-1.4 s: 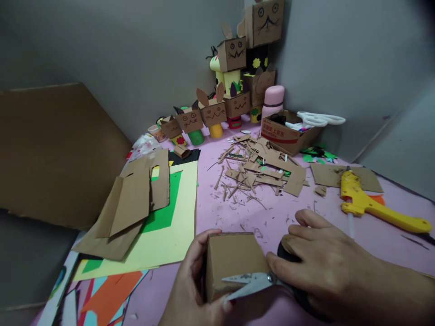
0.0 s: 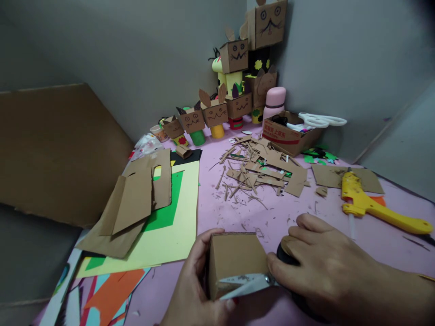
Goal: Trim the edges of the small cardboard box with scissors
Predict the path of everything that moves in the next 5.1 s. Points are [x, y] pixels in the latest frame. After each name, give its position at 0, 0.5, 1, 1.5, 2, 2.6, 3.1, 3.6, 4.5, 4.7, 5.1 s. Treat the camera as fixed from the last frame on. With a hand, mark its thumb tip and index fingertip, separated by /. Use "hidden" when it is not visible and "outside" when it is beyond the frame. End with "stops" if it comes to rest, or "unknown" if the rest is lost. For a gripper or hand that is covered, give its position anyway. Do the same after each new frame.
small cardboard box: [238, 270] [237, 271] [237, 273] [238, 274] [237, 276] stops
black-handled scissors: [273, 281] [270, 283] [268, 284] [267, 284] [267, 289] [265, 287] [264, 289] [264, 290] [264, 293] [265, 294] [270, 272]
left hand: [247, 304]/[224, 236] [246, 304]/[225, 237] [252, 294]/[225, 238] [248, 308]/[226, 239] [244, 309]/[226, 240] [246, 312]/[226, 241] [245, 311]/[226, 240] [245, 311]/[225, 240] [243, 317]/[227, 242] [244, 319]/[228, 242] [241, 310]/[225, 239]
right hand: [287, 258]/[275, 272] [287, 262]/[277, 276] [286, 261]/[270, 272] [281, 260]/[267, 271] [281, 262]/[269, 277] [279, 261]/[268, 276] [280, 263]/[270, 282] [283, 265]/[272, 284] [276, 267]/[273, 284] [279, 269]/[273, 286] [297, 267]/[273, 270]

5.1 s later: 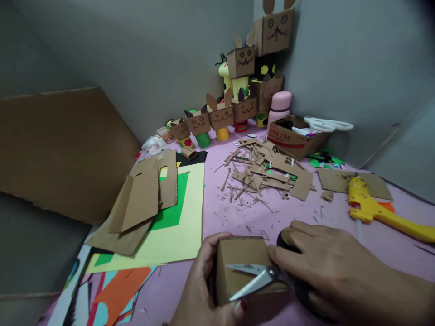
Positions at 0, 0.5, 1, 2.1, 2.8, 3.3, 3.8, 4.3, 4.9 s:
small cardboard box: [247, 277] [245, 266] [233, 259] [230, 246] [237, 258] [237, 247] stops
black-handled scissors: [277, 273] [286, 276] [293, 244] [276, 218] [278, 228] [277, 249] [293, 230] [275, 235] [278, 235]
left hand: [250, 307]/[232, 239] [251, 294]/[229, 235] [240, 288]/[211, 232] [225, 271]/[208, 245] [223, 273]/[211, 224] [235, 262]/[204, 219] [222, 258]/[203, 240] [221, 260]/[204, 252] [237, 269]/[207, 226]
right hand: [305, 270]/[281, 271] [305, 259]/[286, 270] [280, 254]/[280, 258] [255, 228]/[260, 218] [273, 287]/[254, 219] [265, 267]/[259, 226] [272, 259]/[272, 205] [265, 268]/[252, 222] [265, 274]/[255, 213]

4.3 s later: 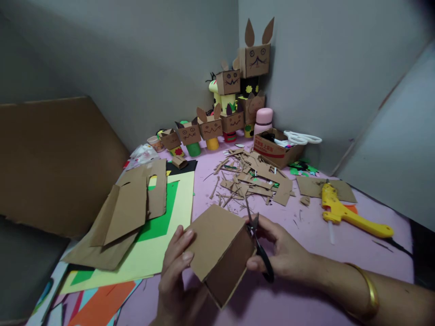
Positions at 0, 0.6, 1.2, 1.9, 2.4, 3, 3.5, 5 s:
small cardboard box: [219, 254] [222, 252] [225, 250] [223, 250] [226, 259] [222, 262] [210, 266] [223, 280]
black-handled scissors: [256, 239] [260, 240] [259, 235] [258, 244] [247, 259] [263, 267] [258, 255] [264, 248]
left hand: [208, 268]/[190, 258] [223, 274]/[195, 235] [224, 273]/[199, 226] [223, 273]/[210, 232] [218, 271]/[217, 237] [222, 281]/[203, 256] [221, 283]/[189, 250] [221, 262]/[218, 241]
right hand: [246, 270]/[237, 229] [248, 277]/[240, 219] [251, 274]/[241, 221] [243, 285]/[241, 227] [241, 278]/[236, 237] [260, 266]/[246, 238] [249, 273]/[241, 239] [273, 280]/[252, 247]

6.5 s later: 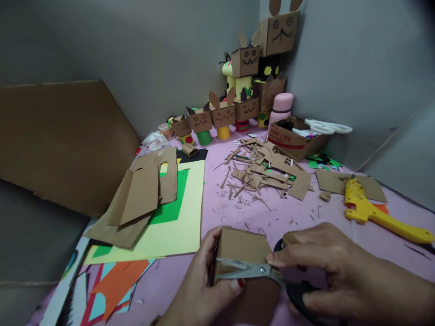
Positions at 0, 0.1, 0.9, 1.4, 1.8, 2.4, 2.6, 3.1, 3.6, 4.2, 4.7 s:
small cardboard box: [245, 272] [245, 271] [248, 271] [248, 273] [248, 274] [248, 274] [249, 275] [250, 275] [250, 275] [246, 272] [239, 262]
black-handled scissors: [270, 272] [271, 270] [271, 273] [270, 276] [271, 278] [269, 277] [269, 277] [267, 277] [266, 275] [273, 249] [257, 252]
left hand: [242, 279]/[233, 232] [237, 272]/[230, 230] [239, 279]/[232, 231] [242, 286]/[234, 231] [241, 291]/[236, 232] [239, 292]/[234, 232] [240, 289]/[234, 231] [241, 291]/[235, 230] [241, 288]/[236, 231] [238, 276]/[233, 230] [244, 284]/[224, 226]
right hand: [301, 289]/[267, 277] [301, 287]/[268, 275] [300, 293]/[270, 283] [305, 295]/[274, 289] [304, 296]/[270, 286] [301, 297]/[269, 287] [299, 296]/[270, 288] [298, 295]/[267, 287] [294, 295]/[266, 287] [276, 276]/[258, 255] [262, 293]/[241, 233]

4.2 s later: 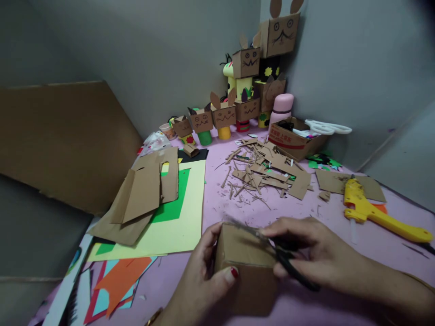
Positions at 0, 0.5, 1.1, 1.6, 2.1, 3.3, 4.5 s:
small cardboard box: [246, 268] [239, 259] [223, 252] [225, 246] [224, 246] [224, 246] [227, 249]
black-handled scissors: [272, 246] [257, 249] [263, 231] [279, 251] [278, 258] [275, 258] [279, 262]
left hand: [239, 272]/[233, 228] [244, 280]/[224, 224] [224, 252]/[201, 209] [236, 261]/[213, 209] [232, 266]/[214, 211] [235, 262]/[214, 209] [237, 267]/[215, 210]
right hand: [275, 272]/[258, 252] [261, 289]/[241, 231] [259, 263]/[245, 223] [303, 274]/[269, 246] [305, 277]/[267, 250] [293, 273]/[272, 259] [299, 263]/[275, 261]

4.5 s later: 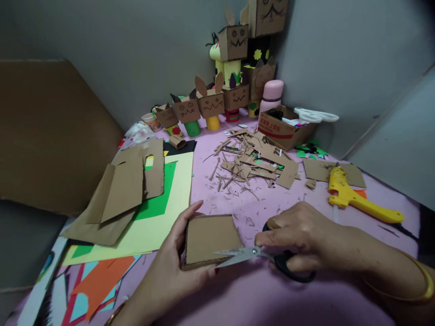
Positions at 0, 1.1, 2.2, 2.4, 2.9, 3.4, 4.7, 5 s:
black-handled scissors: [264, 253] [269, 243] [265, 247] [266, 246] [265, 246] [266, 248] [262, 246] [262, 248]
right hand: [283, 253]/[260, 252] [288, 254]/[258, 244] [289, 250]/[259, 249] [294, 248]/[259, 247] [293, 248]/[259, 248] [293, 249]/[262, 249] [290, 251]/[247, 241] [276, 265]/[248, 249]

